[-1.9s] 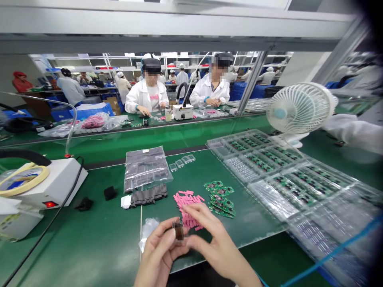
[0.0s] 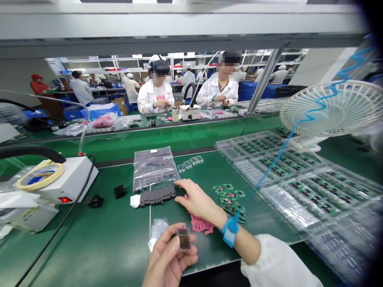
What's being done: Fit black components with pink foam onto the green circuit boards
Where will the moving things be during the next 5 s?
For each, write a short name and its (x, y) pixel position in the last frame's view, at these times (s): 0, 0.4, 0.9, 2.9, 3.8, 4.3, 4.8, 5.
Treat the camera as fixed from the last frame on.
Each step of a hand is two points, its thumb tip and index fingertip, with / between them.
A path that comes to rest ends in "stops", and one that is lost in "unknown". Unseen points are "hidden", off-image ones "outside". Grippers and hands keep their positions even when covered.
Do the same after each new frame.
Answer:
clear plastic display holder: (184, 239) (165, 235) (158, 250) hidden (181, 247) stops
dark LCD glass panel: (184, 240) (165, 236) (158, 251) hidden (182, 249) hidden hidden hidden
pink foam strip: (183, 231) (164, 226) (155, 240) hidden (180, 237) (181, 235) (182, 236) hidden
black-edged component with white face: (174, 191) (176, 189) (173, 232) (187, 245) (191, 249) (183, 246) stops
left hand: (180, 236)/(184, 226) (164, 235)/(168, 225) (152, 247)/(166, 237) unknown
right hand: (179, 198)/(173, 186) (175, 193)/(174, 182) (175, 243)/(173, 234) (193, 260)/(183, 235) (194, 258)/(188, 249) (195, 251)/(185, 254) (197, 254)/(183, 262) (195, 256)/(183, 262)

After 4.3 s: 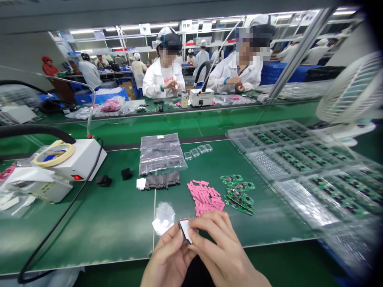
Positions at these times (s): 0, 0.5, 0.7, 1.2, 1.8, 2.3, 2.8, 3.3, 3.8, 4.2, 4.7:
black-edged component with white face: (186, 231) (187, 232) (186, 232) (186, 232) (185, 230) (183, 232) (184, 226) (186, 216) stops
green circuit board: (239, 203) (239, 203) (239, 203) (239, 203) (239, 203) (239, 203) (239, 203) (239, 203) (238, 201) (242, 190) (199, 220)
left hand: (184, 229)/(187, 221) (186, 230)/(189, 223) (186, 231)/(188, 223) (185, 231)/(185, 219) (186, 229)/(185, 220) (184, 229)/(184, 218) (183, 230)/(183, 218) (184, 214)/(185, 203) stops
right hand: (198, 237)/(188, 239) (200, 240)/(186, 245) (198, 241)/(186, 245) (198, 240)/(184, 239) (198, 242)/(181, 240) (194, 238)/(180, 237) (198, 241)/(183, 231) (248, 200)/(247, 199) (242, 200)/(244, 194) (247, 191)/(252, 197) (210, 219)/(205, 224)

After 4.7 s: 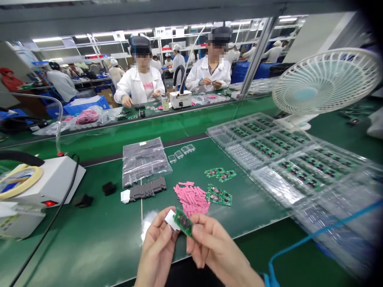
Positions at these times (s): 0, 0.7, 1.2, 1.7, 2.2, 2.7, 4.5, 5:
clear plastic display holder: hidden hidden hidden (174, 234) (182, 243) (188, 228) hidden hidden
pink foam strip: hidden hidden hidden (174, 233) (182, 242) (188, 227) hidden hidden
green circuit board: (184, 223) (181, 230) (175, 231) (176, 232) (180, 240) (182, 231) (159, 125) (171, 130)
left hand: (170, 222)/(170, 207) (176, 234)/(173, 214) (173, 228)/(169, 215) (179, 236)/(172, 227) (180, 241)/(181, 239) (181, 234)/(182, 228) (151, 131)/(149, 131) (113, 160)/(109, 165)
right hand: (192, 221)/(191, 226) (190, 226)/(192, 237) (182, 227)/(182, 239) (184, 242)/(184, 238) (190, 242)/(185, 245) (189, 227)/(188, 230) unknown

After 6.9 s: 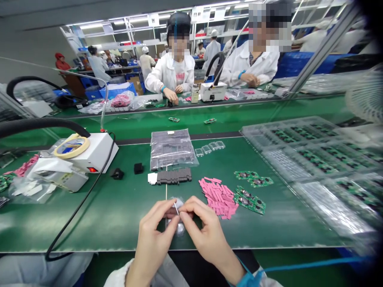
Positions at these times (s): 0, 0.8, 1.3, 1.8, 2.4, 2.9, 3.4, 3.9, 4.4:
dark LCD glass panel: (176, 209) (177, 210) (170, 211) (177, 217) (188, 222) (189, 224) (187, 226) (188, 227) (187, 231)
left hand: (177, 215)/(180, 202) (177, 215)/(181, 203) (173, 216)/(173, 204) (174, 218)/(162, 201) (181, 218)/(182, 219) (182, 220)/(181, 219) (180, 218)/(179, 221) (181, 218)/(180, 221) (182, 219)/(177, 224)
right hand: (183, 211)/(179, 220) (183, 211)/(180, 220) (195, 202)/(192, 210) (181, 221)/(174, 212) (183, 232)/(182, 211) (183, 236)/(180, 213) (181, 237)/(179, 213) (182, 238)/(180, 214) (181, 243)/(177, 218)

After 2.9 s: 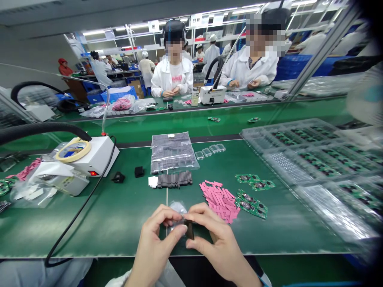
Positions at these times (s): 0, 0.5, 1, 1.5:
dark LCD glass panel: (189, 229) (188, 231) (189, 232) (187, 236)

